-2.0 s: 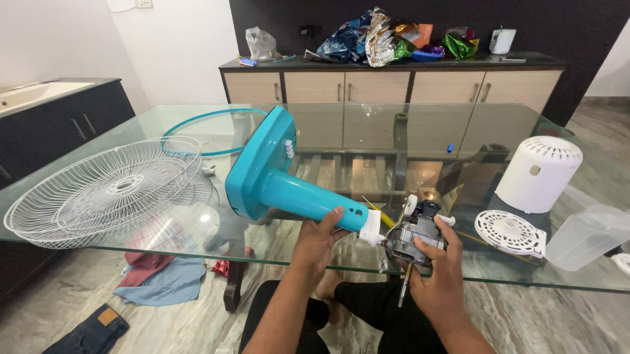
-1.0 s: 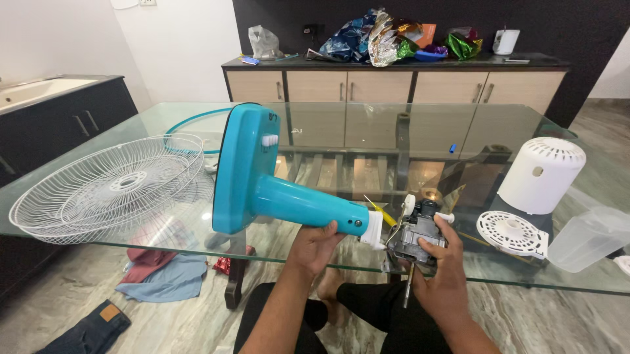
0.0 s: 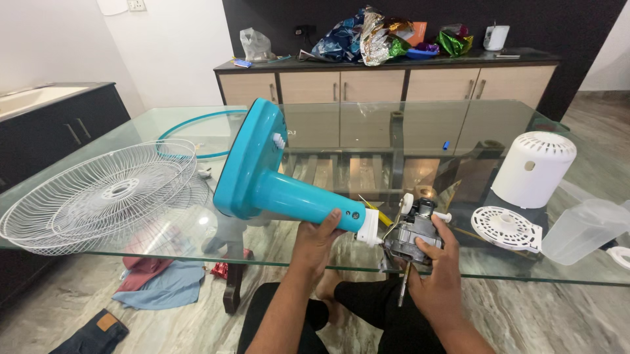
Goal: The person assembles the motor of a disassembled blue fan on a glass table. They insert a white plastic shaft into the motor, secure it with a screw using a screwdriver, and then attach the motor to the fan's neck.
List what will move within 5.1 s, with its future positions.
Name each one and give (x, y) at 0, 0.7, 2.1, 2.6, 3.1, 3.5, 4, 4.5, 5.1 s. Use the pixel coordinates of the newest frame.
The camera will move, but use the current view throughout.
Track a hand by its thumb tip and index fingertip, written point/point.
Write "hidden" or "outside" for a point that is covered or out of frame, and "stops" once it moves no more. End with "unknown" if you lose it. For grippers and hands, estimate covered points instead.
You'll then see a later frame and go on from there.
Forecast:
blue fan base with neck: (274, 187) (277, 189) (275, 183) (298, 174) (299, 173) (310, 166) (308, 164) stops
grey metal fan motor: (412, 237) (414, 238) (412, 234) (410, 235) (407, 237) (402, 239) (397, 241) (388, 238) (388, 238)
left hand: (337, 211)/(337, 204) (338, 211)/(339, 208) (337, 210)/(336, 199) (340, 195)/(348, 199) (355, 206)/(347, 198) (371, 224)/(336, 188) (363, 222)/(329, 191) (360, 222)/(323, 193) (356, 218)/(317, 193)
right hand: (397, 258)/(422, 239) (397, 259)/(423, 239) (396, 256)/(424, 235) (394, 258)/(424, 227) (391, 262)/(420, 228) (387, 262)/(416, 227) (394, 265)/(410, 229) (393, 188)/(385, 187) (383, 208)/(381, 209)

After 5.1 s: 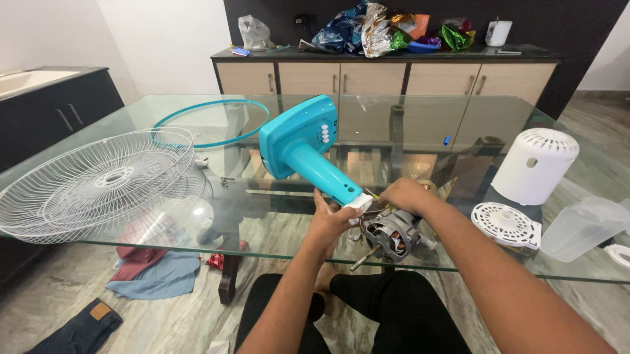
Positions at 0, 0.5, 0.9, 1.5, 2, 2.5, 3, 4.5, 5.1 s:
yellow screwdriver: (375, 198) (386, 202) (390, 198) (442, 171) (417, 248) (393, 243) (386, 244) (390, 245) (465, 221)
right hand: (383, 202)/(380, 203) (390, 203)/(399, 200) (386, 204)/(395, 200) (444, 181)/(442, 176) (413, 252)/(421, 241) (383, 244)/(390, 235) (379, 246)/(386, 233) (381, 247)/(391, 241) (442, 242)/(432, 225)

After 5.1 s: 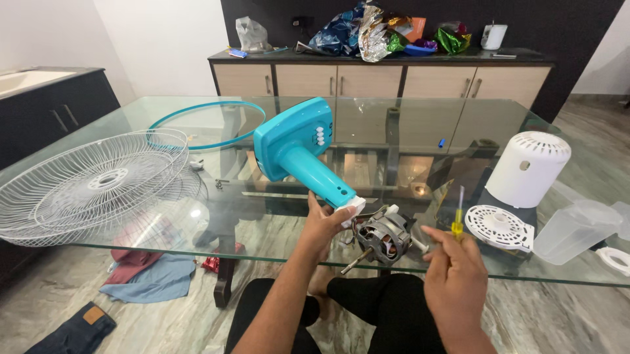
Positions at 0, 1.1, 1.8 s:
blue fan base with neck: (299, 158) (284, 86) (248, 124)
grey metal fan motor: (384, 235) (390, 263) (406, 269)
yellow screwdriver: (458, 224) hidden (472, 240)
left hand: (351, 211)/(315, 184) (368, 175)/(357, 159) (335, 174)/(330, 175)
right hand: (436, 245)/(427, 228) (389, 273)/(392, 258) (372, 294)/(427, 232)

